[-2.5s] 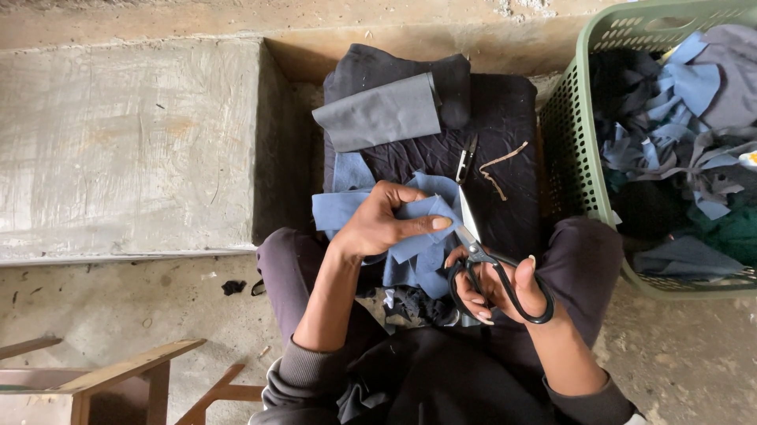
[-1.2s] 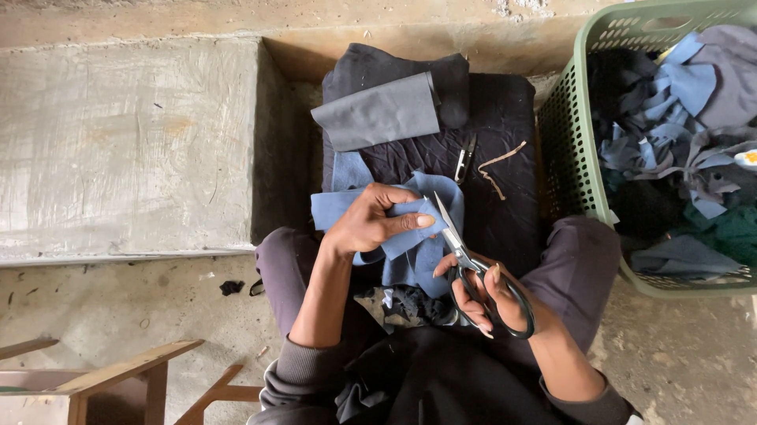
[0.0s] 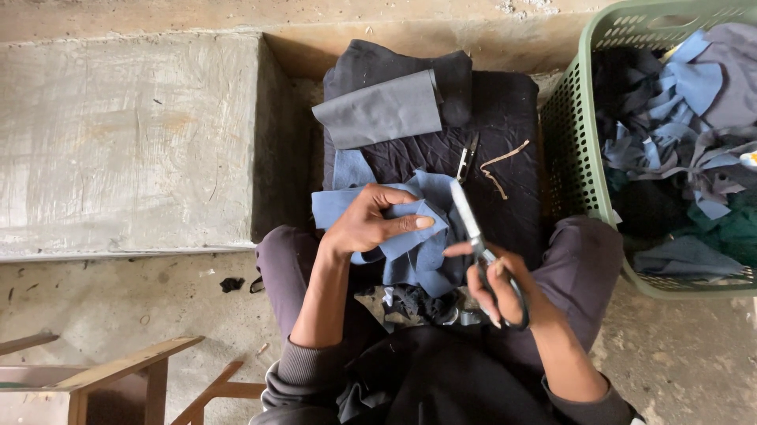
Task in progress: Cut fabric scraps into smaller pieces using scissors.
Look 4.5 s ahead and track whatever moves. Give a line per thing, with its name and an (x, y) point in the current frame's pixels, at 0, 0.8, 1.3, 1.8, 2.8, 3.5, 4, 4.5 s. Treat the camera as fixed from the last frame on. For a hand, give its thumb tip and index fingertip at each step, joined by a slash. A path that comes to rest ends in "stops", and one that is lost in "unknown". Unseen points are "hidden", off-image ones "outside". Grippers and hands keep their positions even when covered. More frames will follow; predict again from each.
black-handled scissors: (481, 251) (506, 169) (495, 171) stops
blue fabric strip: (397, 216) (400, 216) (396, 211) (394, 209) (400, 210) (390, 205) (412, 137) (411, 196)
left hand: (431, 223)/(425, 227) (433, 214)/(441, 204) (439, 214)/(451, 178) (441, 213)/(455, 184) (443, 212)/(450, 205) (423, 188)/(416, 216) (400, 82)/(404, 149) (359, 105)/(373, 113)
right hand: (491, 258)/(448, 249) (497, 177)/(510, 170) (449, 218)/(453, 206) (449, 218)/(454, 207) (464, 209)/(467, 205) (443, 266)/(444, 225) (406, 218)/(397, 213) (457, 275)/(496, 292)

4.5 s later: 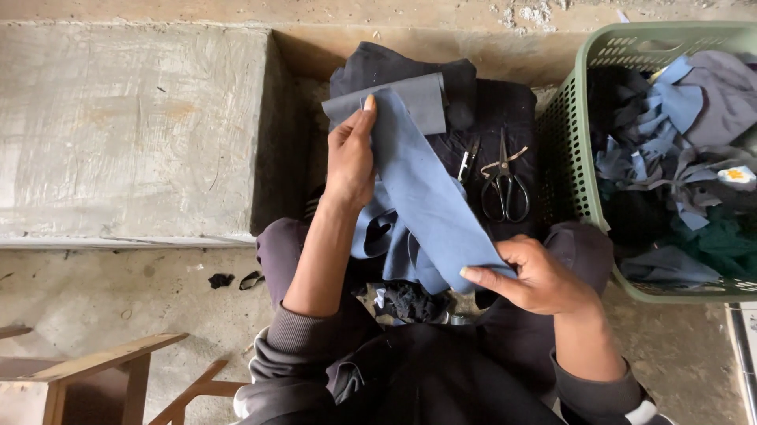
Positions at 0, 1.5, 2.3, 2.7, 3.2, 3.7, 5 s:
blue fabric strip: (433, 195) (536, 173) stops
large irregular blue fabric scrap: (400, 248) (443, 225) (460, 187) (456, 202) (463, 204) (314, 294) (478, 221)
left hand: (371, 109)/(383, 118) (440, 206)/(432, 173) (353, 170)/(357, 166) (320, 133)/(329, 159) (322, 138)/(323, 168) (220, 214)/(236, 137) (476, 231)/(494, 215)
right hand: (464, 276)/(501, 294) (492, 249)/(508, 240) (569, 168)/(568, 159) (683, 165)/(685, 159) (676, 173)/(673, 188) (424, 271)/(420, 248) (472, 257)/(484, 276)

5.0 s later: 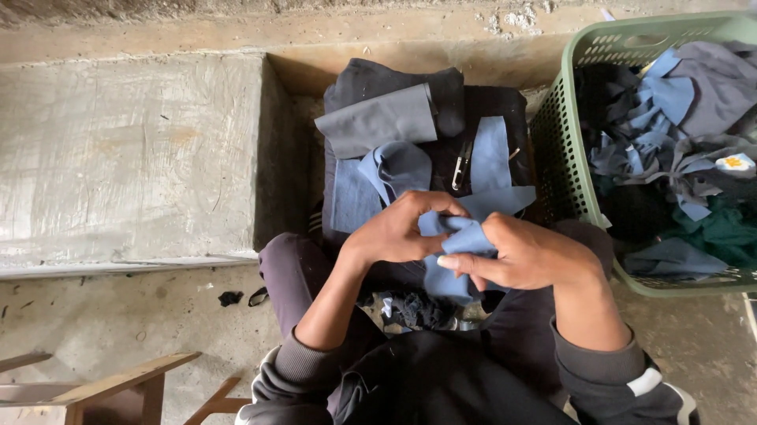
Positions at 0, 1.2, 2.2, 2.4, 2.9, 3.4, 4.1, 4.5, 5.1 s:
large irregular blue fabric scrap: (444, 230) (396, 201) (403, 205) (402, 206) (401, 211) (400, 209) (395, 193) (397, 199) (402, 217)
left hand: (454, 239)/(470, 222) (331, 178)/(335, 183) (331, 235)/(336, 224) (335, 235)/(333, 232) (361, 219)/(358, 231) (375, 200)/(394, 178) (345, 163)/(359, 117) (340, 178)/(352, 116) (352, 195)/(342, 156)
right hand: (452, 265)/(466, 283) (551, 203)/(547, 192) (617, 116)/(620, 116) (617, 113)/(624, 119) (549, 124)/(551, 121) (447, 219)/(426, 206) (481, 216)/(484, 202) (491, 199)/(479, 207) (479, 214)/(478, 193)

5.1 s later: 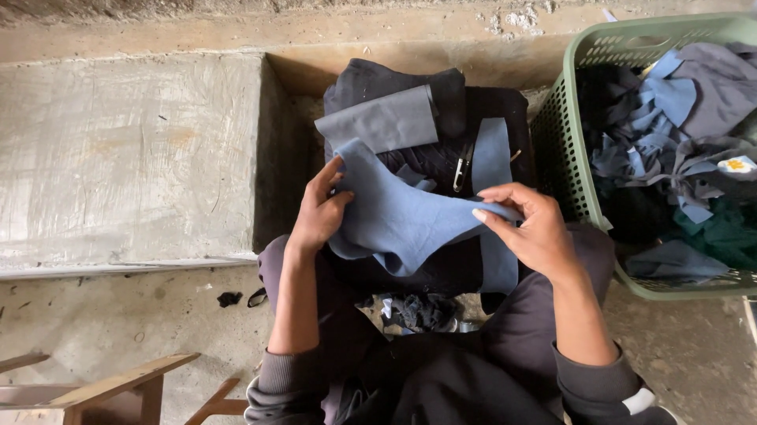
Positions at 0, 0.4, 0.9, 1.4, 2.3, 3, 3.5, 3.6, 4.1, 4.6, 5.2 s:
large irregular blue fabric scrap: (402, 217) (402, 224) (406, 232) (400, 234) (401, 228) (430, 200) (482, 341) (483, 356) (420, 225) (422, 227) (428, 234)
left hand: (353, 195)/(342, 156) (358, 209)/(340, 164) (419, 232)/(419, 196) (410, 206)/(410, 205) (402, 205)/(416, 208) (405, 189)/(394, 174) (316, 360)/(327, 346) (297, 404)/(301, 376) (351, 228)/(361, 215) (377, 198)/(386, 186) (446, 183)/(437, 193)
right hand: (480, 215)/(479, 194) (469, 213)/(461, 198) (466, 219)/(450, 210) (449, 244)/(435, 246) (435, 227)/(434, 231) (497, 169)/(499, 159) (707, 320)/(711, 330) (705, 312)/(684, 294) (483, 181)/(488, 190) (492, 184)/(493, 189) (447, 204)/(452, 206)

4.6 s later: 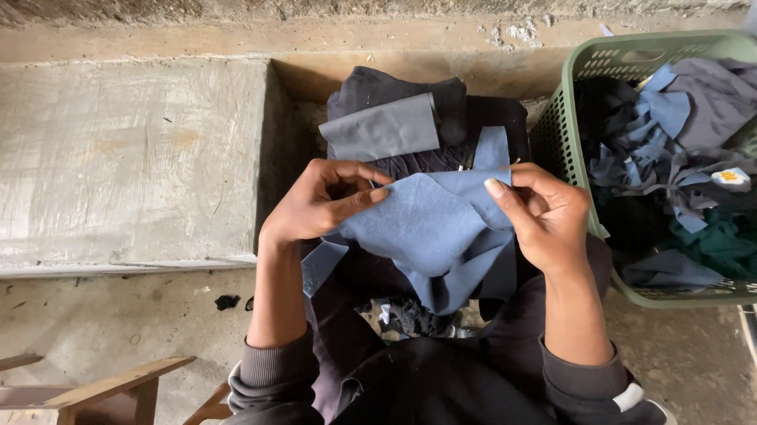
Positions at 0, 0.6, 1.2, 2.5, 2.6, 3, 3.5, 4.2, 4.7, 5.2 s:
large irregular blue fabric scrap: (426, 227) (432, 233) (430, 233) (431, 246) (433, 247) (439, 250) (441, 246) (434, 250) (431, 245) (429, 242)
left hand: (382, 197)/(391, 186) (451, 183)/(441, 193) (422, 184)/(417, 179) (400, 220)/(416, 199) (404, 229)/(420, 217) (418, 276)/(427, 238) (428, 273)/(419, 254) (413, 233)/(388, 229) (412, 225)/(384, 227) (409, 214)/(387, 198)
right hand: (494, 186)/(495, 191) (450, 205)/(455, 207) (456, 228)/(462, 239) (454, 244)/(461, 246) (456, 243)/(461, 244) (465, 236)/(469, 235) (468, 233)/(470, 229) (467, 259)/(468, 258) (465, 256)/(463, 253) (458, 257)/(457, 259)

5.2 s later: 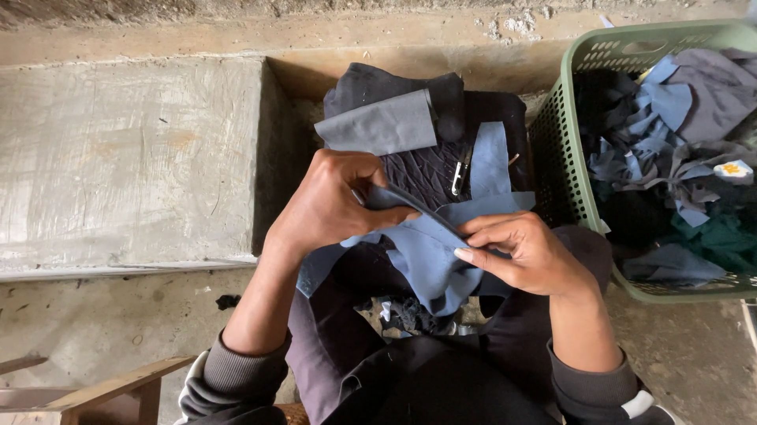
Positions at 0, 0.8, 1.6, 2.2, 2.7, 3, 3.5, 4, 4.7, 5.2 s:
large irregular blue fabric scrap: (426, 241) (429, 242) (432, 241) (424, 230) (424, 229) (421, 228) (421, 224) (428, 229) (429, 247) (430, 247)
left hand: (405, 213)/(382, 197) (427, 222)/(419, 171) (407, 249)/(405, 234) (371, 217)/(371, 209) (352, 198)/(354, 193) (347, 190)/(349, 190) (346, 190)/(344, 186) (368, 188)/(352, 174) (412, 251)/(411, 240) (408, 242)/(408, 231)
right hand: (456, 255)/(454, 257) (457, 248)/(453, 239) (471, 207)/(480, 205) (489, 202)/(498, 199) (492, 215)/(502, 210) (488, 219)/(498, 215) (477, 219)/(488, 213) (448, 233)/(460, 207) (473, 202)/(481, 198) (491, 175)/(499, 168)

